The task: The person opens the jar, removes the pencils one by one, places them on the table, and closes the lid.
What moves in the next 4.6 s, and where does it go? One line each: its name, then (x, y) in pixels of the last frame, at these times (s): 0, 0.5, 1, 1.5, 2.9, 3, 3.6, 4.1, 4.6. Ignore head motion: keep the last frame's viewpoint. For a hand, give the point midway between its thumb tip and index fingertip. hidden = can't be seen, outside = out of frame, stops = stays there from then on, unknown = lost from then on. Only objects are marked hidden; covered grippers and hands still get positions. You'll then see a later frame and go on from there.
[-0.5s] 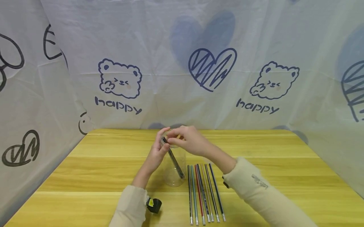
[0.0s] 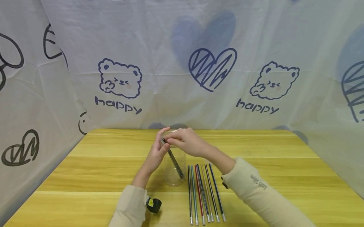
blue striped pencil: (174, 158) (174, 158) (175, 159) (174, 155) (182, 125) (183, 124) (191, 115) (206, 113) (208, 129)
right hand: (165, 139) (165, 141) (168, 143) (170, 141) (183, 110) (186, 108) (195, 106) (205, 100) (205, 116)

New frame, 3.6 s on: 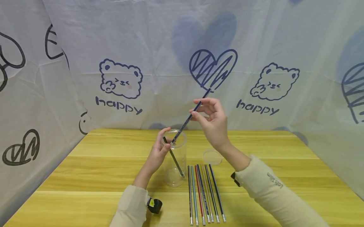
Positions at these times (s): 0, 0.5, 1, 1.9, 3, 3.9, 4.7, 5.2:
blue striped pencil: (191, 116) (206, 113) (209, 129) (218, 157) (223, 183) (225, 193) stops
right hand: (195, 107) (206, 101) (206, 116) (212, 140) (216, 163) (215, 174) (215, 174) (214, 166)

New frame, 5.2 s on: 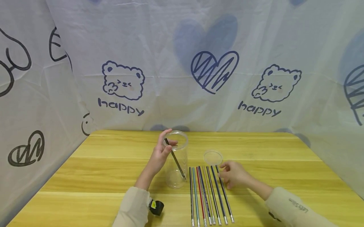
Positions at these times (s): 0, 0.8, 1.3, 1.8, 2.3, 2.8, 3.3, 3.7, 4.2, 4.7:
right hand: (216, 168) (208, 151) (199, 139) (189, 129) (173, 133) (167, 139) (167, 142) (170, 145) (171, 141) (176, 136)

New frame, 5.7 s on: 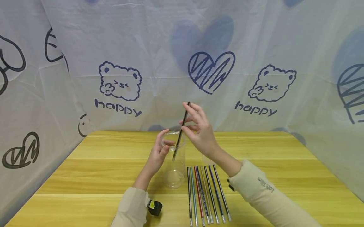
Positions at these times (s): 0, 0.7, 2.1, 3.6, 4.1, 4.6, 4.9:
black striped pencil: (181, 132) (193, 116) (215, 142) (225, 186) (228, 193) stops
left hand: (168, 136) (168, 136) (168, 136) (168, 136) (168, 136) (170, 138) (174, 143)
right hand: (182, 116) (194, 106) (213, 126) (216, 163) (218, 172) stops

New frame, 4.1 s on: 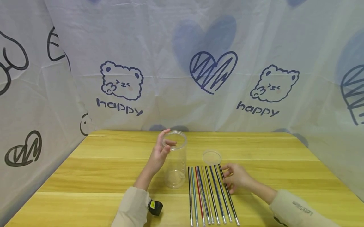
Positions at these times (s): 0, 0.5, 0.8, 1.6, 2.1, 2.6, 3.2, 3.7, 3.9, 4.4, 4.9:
clear round lid: (212, 158) (212, 158) (212, 158) (212, 158) (212, 158) (212, 158) (214, 158) (220, 158) (221, 156) (222, 150) (223, 144)
left hand: (169, 136) (171, 138) (175, 143) (177, 148) stops
right hand: (219, 172) (218, 174) (218, 174) (217, 163) (215, 159) (215, 158) (216, 162) (218, 163) (217, 155) (220, 146) (221, 140)

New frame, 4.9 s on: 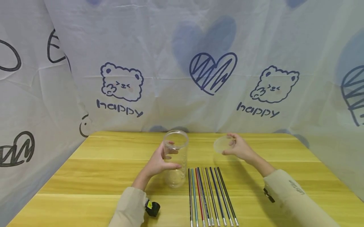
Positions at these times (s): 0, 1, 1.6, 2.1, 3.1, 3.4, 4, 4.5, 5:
clear plastic jar: (176, 160) (181, 157) stops
clear round lid: (224, 145) (215, 132) (199, 136) (194, 139) stops
left hand: (177, 151) (183, 150) (186, 151) stops
right hand: (221, 141) (209, 130) (191, 134) (186, 137) (186, 139) (186, 137) (186, 133) (190, 139) (186, 137)

